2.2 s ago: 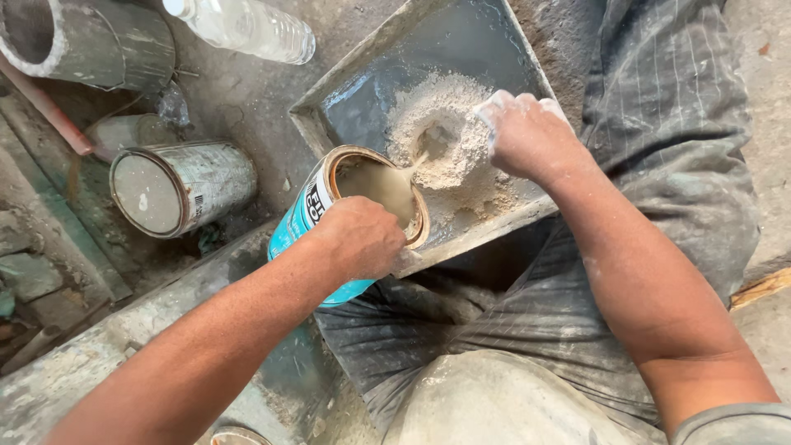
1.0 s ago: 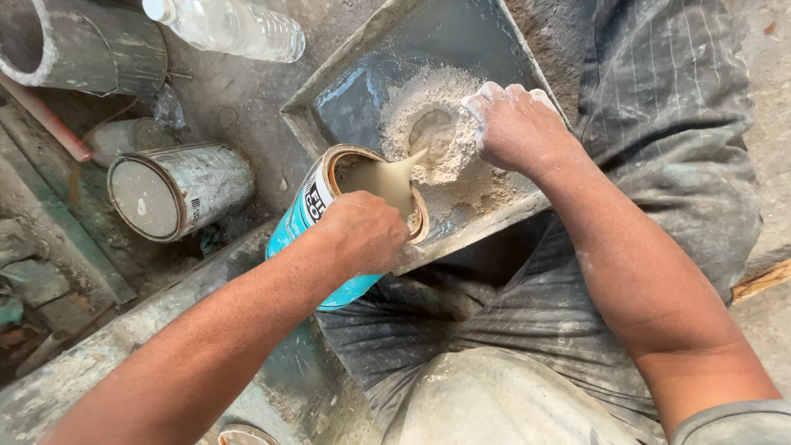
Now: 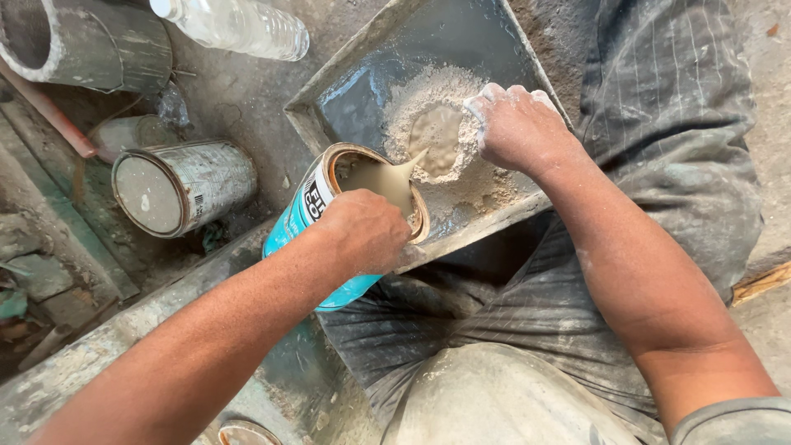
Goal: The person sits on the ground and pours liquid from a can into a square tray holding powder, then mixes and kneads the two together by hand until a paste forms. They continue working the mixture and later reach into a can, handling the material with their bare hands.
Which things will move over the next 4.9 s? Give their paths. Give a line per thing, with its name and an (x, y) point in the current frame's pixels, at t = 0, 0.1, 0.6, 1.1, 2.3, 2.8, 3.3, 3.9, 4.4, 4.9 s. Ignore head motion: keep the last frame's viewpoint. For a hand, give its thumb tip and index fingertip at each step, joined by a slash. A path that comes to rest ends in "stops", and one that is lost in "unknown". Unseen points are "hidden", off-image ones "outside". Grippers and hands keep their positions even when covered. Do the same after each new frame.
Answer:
open teal and white paint can: (345, 222) (345, 223) (279, 251) (212, 221) (253, 173) (238, 160) stops
square metal tray: (434, 119) (434, 119) (434, 119) (434, 119) (434, 119) (434, 119) (482, 108) (486, 107) (481, 97) (475, 102)
pale powder and paste mixture: (436, 126) (436, 126) (436, 126) (461, 115) (470, 108) (459, 131) (469, 110) (476, 110) (484, 102) (489, 108)
left hand: (382, 247)/(374, 249) (384, 247)/(373, 250) (305, 308)/(298, 295) (289, 253)/(271, 241) (322, 189)/(310, 176) (331, 203)/(307, 179) (401, 175)/(400, 182) (396, 167)/(394, 171) (395, 160)/(393, 163) (388, 163)/(380, 163)
right hand: (497, 136)/(474, 110) (500, 137)/(476, 112) (477, 133)/(450, 106) (445, 135)/(438, 121) (493, 129)/(499, 112) (449, 70)/(445, 57) (421, 76)/(420, 66) (394, 118)/(388, 96) (487, 180)/(477, 177) (514, 194)/(498, 193)

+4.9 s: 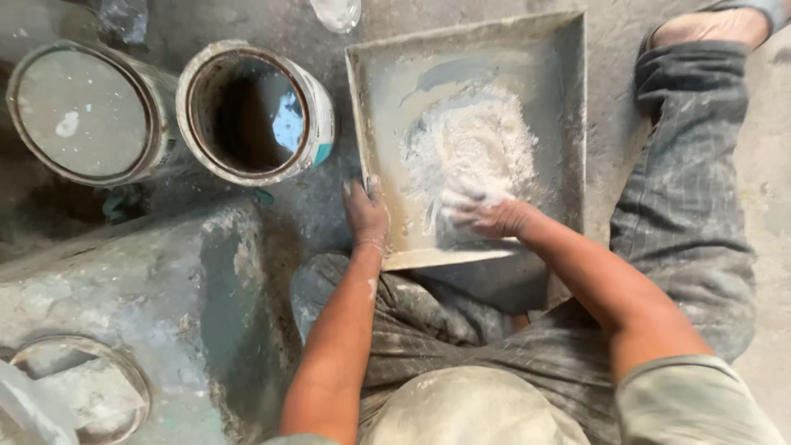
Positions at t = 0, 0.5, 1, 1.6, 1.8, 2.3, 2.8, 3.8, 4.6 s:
right hand: (472, 230)/(459, 226) (483, 180)/(510, 144) (442, 157)/(434, 138) (470, 177)/(452, 145) (476, 166)/(467, 145) (487, 140)/(490, 125) (491, 123)/(492, 124) (496, 137)/(493, 116) (531, 72)/(540, 65)

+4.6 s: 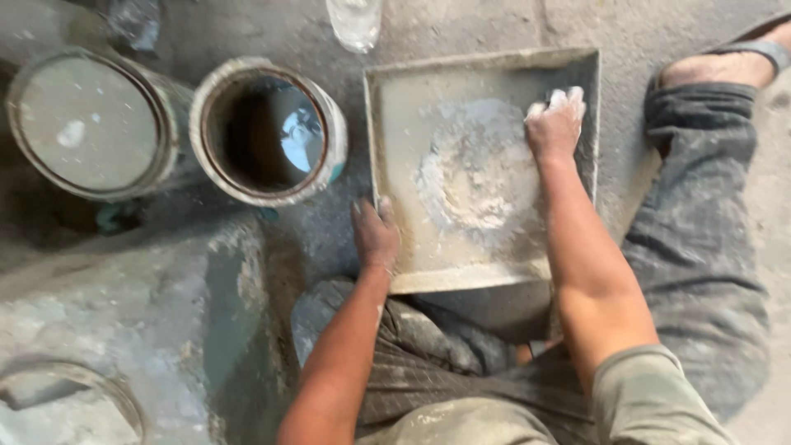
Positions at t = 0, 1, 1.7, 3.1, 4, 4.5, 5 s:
pale powder and paste mixture: (476, 173) (490, 161) (487, 160) (479, 182) (473, 177) (472, 174) (468, 184)
right hand: (539, 99)/(547, 93) (391, 165)/(390, 153) (421, 213)/(407, 197) (467, 123)/(470, 108) (445, 231)/(453, 188) (477, 162)/(480, 148) (463, 152)/(462, 135)

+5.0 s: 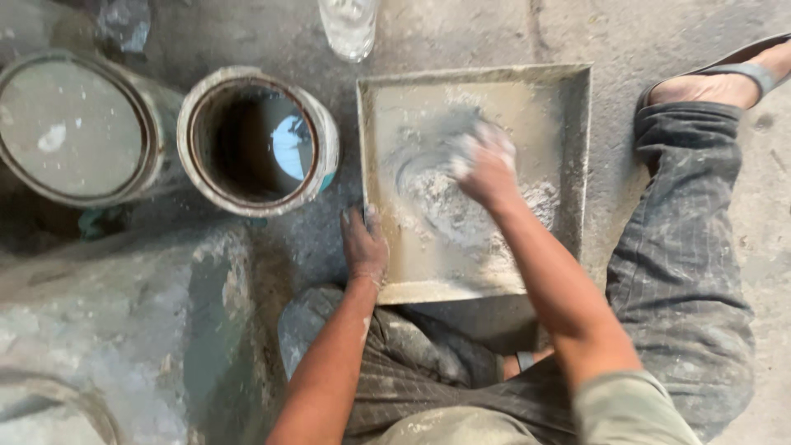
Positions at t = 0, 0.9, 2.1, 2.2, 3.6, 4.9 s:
pale powder and paste mixture: (460, 194) (459, 184) (475, 185) (474, 184) (468, 174) (458, 171)
left hand: (373, 206)/(361, 202) (375, 200)/(355, 197) (380, 202)/(363, 197) (379, 199)/(366, 197) (379, 191)/(362, 191) (381, 189)/(359, 185)
right hand: (455, 162)/(455, 145) (440, 203)/(444, 180) (380, 149)/(383, 112) (392, 199)/(389, 175) (427, 187)/(449, 154) (463, 205)/(480, 182)

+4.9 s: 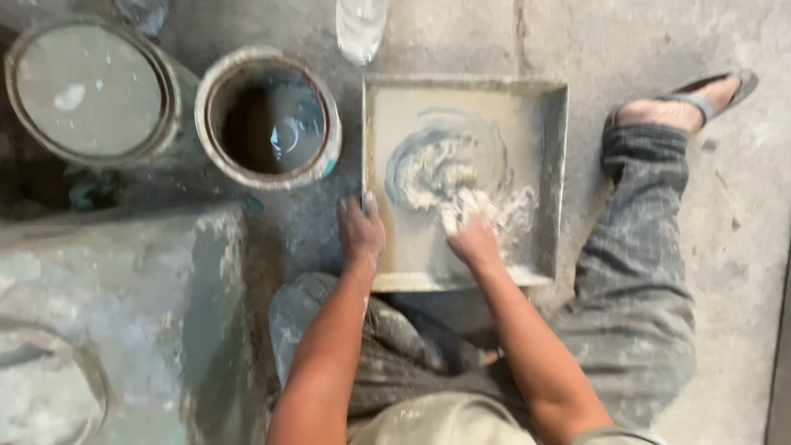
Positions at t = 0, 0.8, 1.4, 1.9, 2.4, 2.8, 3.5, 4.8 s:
right hand: (448, 209)/(465, 189) (465, 176)/(468, 158) (493, 211)/(508, 198) (451, 221)/(464, 225) (465, 168)/(478, 119) (476, 252)/(479, 233) (490, 232)/(494, 228) (466, 231)/(468, 231)

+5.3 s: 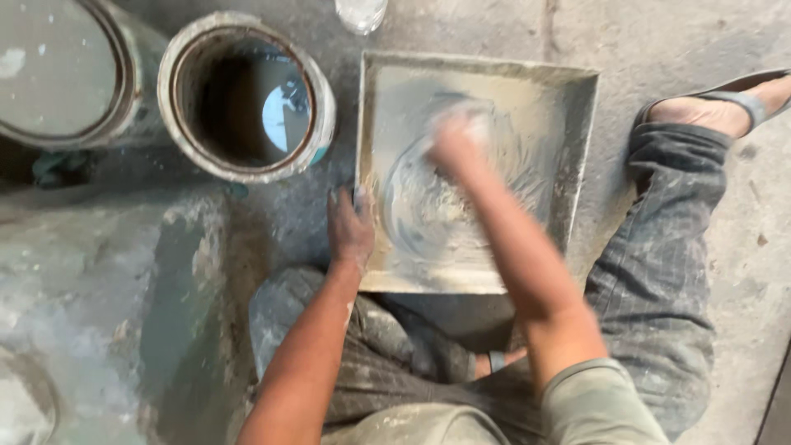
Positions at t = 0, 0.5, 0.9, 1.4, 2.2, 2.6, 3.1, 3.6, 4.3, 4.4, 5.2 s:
pale powder and paste mixture: (460, 173) (455, 161) (453, 158) (463, 170) (473, 159) (484, 171) (477, 164) (476, 168) (461, 183) (460, 166) (459, 132)
right hand: (431, 140)/(433, 112) (455, 168)/(455, 150) (431, 181)/(424, 152) (511, 160)/(520, 169) (436, 190)/(442, 161) (502, 164)/(511, 167) (400, 136)/(409, 110) (472, 212)/(444, 201) (480, 171)/(462, 181) (485, 161)/(470, 164) (457, 120)/(470, 108)

